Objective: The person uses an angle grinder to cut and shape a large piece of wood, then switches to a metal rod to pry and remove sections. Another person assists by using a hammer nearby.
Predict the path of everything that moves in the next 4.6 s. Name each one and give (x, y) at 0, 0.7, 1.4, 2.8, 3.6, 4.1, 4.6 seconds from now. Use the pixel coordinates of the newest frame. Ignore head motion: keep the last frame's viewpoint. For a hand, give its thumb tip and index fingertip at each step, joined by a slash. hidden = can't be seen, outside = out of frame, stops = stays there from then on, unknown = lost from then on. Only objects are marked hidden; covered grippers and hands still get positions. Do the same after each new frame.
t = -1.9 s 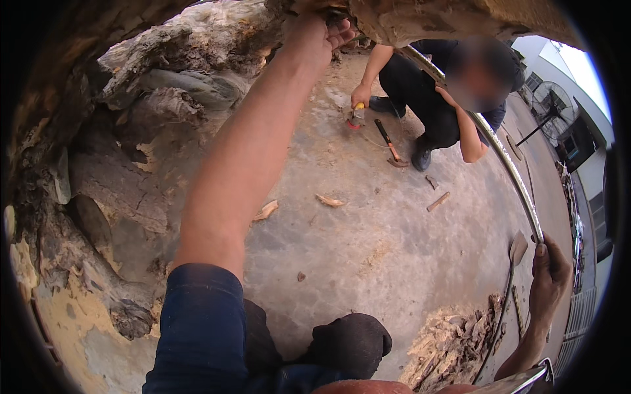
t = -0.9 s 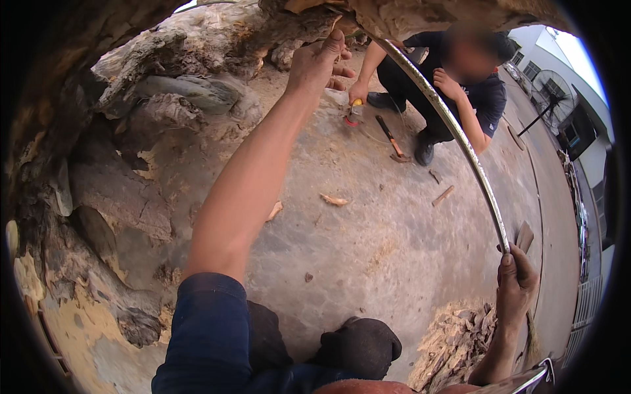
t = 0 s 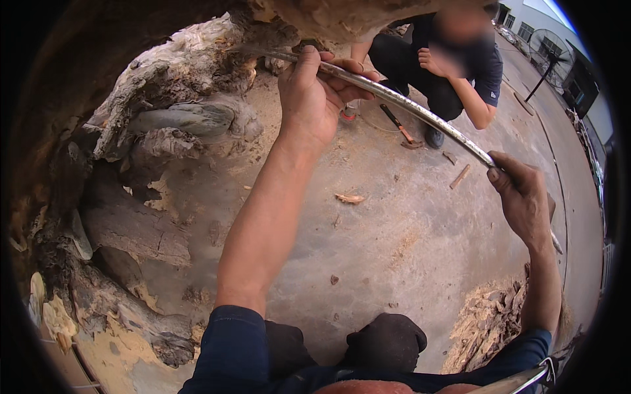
long metal pry rod: (426, 115) (453, 159) (507, 99) (395, 168) (392, 159) (393, 154) (372, 157)
left hand: (313, 45)/(340, 55) (388, 57)/(406, 73) (384, 10)/(415, 21) (255, 14)/(257, 20) (253, 17)/(259, 19) (262, 15)/(267, 16) (264, 17)/(267, 16)
right hand: (491, 173)/(490, 158) (489, 253)/(489, 235) (501, 253)/(506, 228) (446, 248)/(444, 238) (445, 245)/(441, 234) (441, 234)/(445, 217) (417, 246)/(421, 228)

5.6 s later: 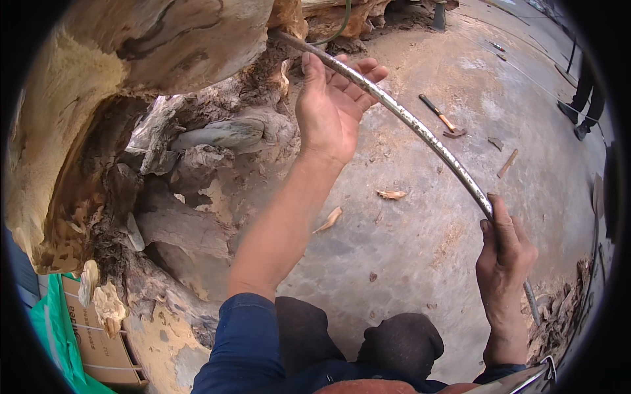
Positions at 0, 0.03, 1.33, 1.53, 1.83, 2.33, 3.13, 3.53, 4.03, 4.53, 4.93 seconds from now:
long metal pry rod: (434, 144) (442, 142) (510, 53) (524, 27) (515, 37) (537, 22) (532, 16) hidden (503, 52) (482, 76) (400, 148)
left hand: (319, 56)/(358, 58) (325, 52)/(361, 54) (268, 38)/(283, 32) (262, 35)/(278, 30) (261, 37)/(277, 31) (271, 41)/(278, 44) (287, 49)/(306, 49) (389, 26)/(417, 32) (268, 53)/(295, 53) (274, 42)/(298, 41) (278, 51)/(295, 54)

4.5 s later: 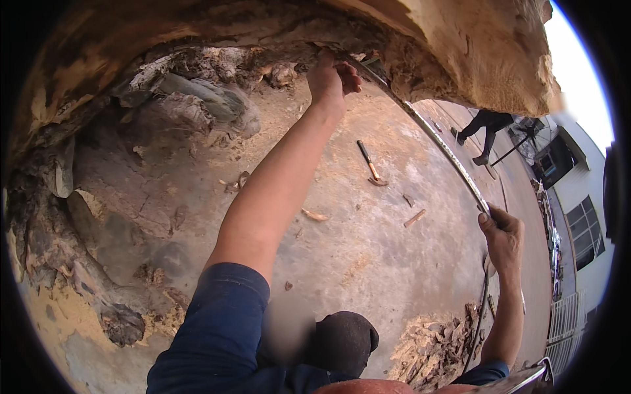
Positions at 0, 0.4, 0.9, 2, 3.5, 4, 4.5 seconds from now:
long metal pry rod: (454, 161) (369, 181) (425, 158) (474, 160) (377, 187) (367, 189) (364, 184)
left hand: (325, 49)/(344, 63) (320, 58)/(333, 70) (331, 57)/(344, 75) (354, 95)/(363, 114) (359, 123)/(375, 139) (352, 121)/(368, 137) (346, 121)/(366, 135)
right hand: (478, 216)/(483, 208) (381, 254)/(376, 253) (454, 230)/(454, 224) (493, 187)/(502, 178) (394, 244)/(388, 248) (375, 243)/(369, 248) (373, 238)/(368, 243)

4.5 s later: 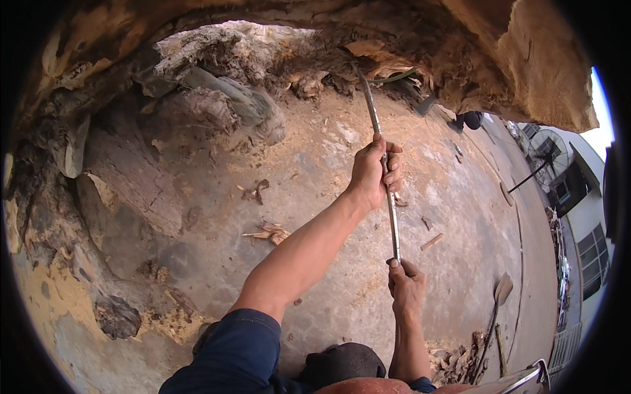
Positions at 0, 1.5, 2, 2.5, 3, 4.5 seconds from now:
long metal pry rod: (390, 202) (419, 185) (458, 171) (458, 174) (417, 181) (396, 198)
left hand: (378, 135)/(397, 151) (416, 135)/(424, 149) (333, 61)/(341, 75) (338, 60)/(346, 73) (356, 124)/(355, 142) (399, 131)/(409, 154)
right hand: (394, 259)/(388, 265) (435, 230)/(440, 224) (479, 217)/(486, 208) (474, 215)/(480, 206) (435, 230)/(435, 231) (394, 260)/(387, 260)

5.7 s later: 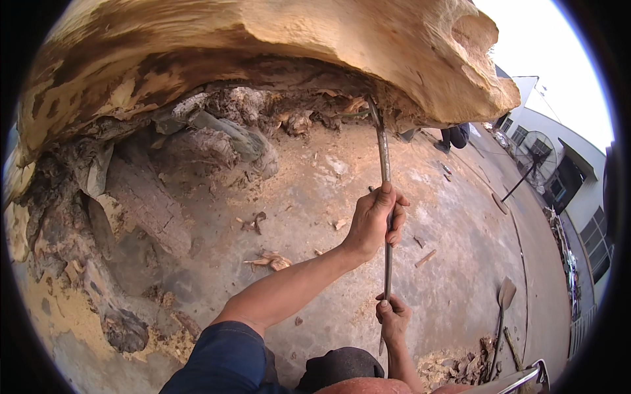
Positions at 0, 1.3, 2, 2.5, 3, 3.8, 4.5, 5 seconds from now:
long metal pry rod: (388, 236) (374, 212) (455, 238) (488, 224) (515, 218) (566, 198) (514, 332) (532, 352)
left hand: (385, 183)/(404, 204) (325, 137)/(343, 142) (446, 155)/(459, 190) (441, 118)/(461, 153) (443, 109)/(468, 139) (343, 125)/(360, 117) (399, 142)/(438, 153) (441, 147)/(467, 181)
right hand: (381, 299)/(378, 299) (414, 262)/(420, 260) (476, 333)/(484, 325) (535, 308)/(547, 303) (558, 293)/(564, 277) unknown

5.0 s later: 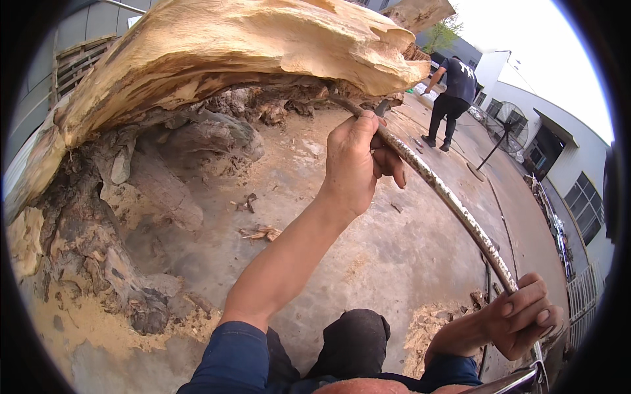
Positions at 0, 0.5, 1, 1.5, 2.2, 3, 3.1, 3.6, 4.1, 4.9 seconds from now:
long metal pry rod: (463, 215) (460, 218) (471, 162) (467, 163) (433, 169) (420, 125) (436, 109) (441, 116) (451, 125) (438, 210)
left hand: (372, 108)/(393, 125) (375, 100)/(387, 112) (383, 89)/(392, 100) (369, 89)/(382, 112) (348, 103)/(360, 125) (276, 79)/(310, 87) (272, 75)/(308, 80) (270, 83)/(300, 90) (224, 83)/(237, 78) (268, 152)/(267, 149)
right hand: (544, 325)/(539, 319) (518, 299)/(510, 289) (533, 200)/(527, 193) (531, 193)/(524, 187) (521, 215)/(515, 214) (552, 193)/(534, 201) (568, 174)/(550, 159) (556, 157)/(535, 145) (554, 167)/(530, 130) (473, 198)/(454, 191)

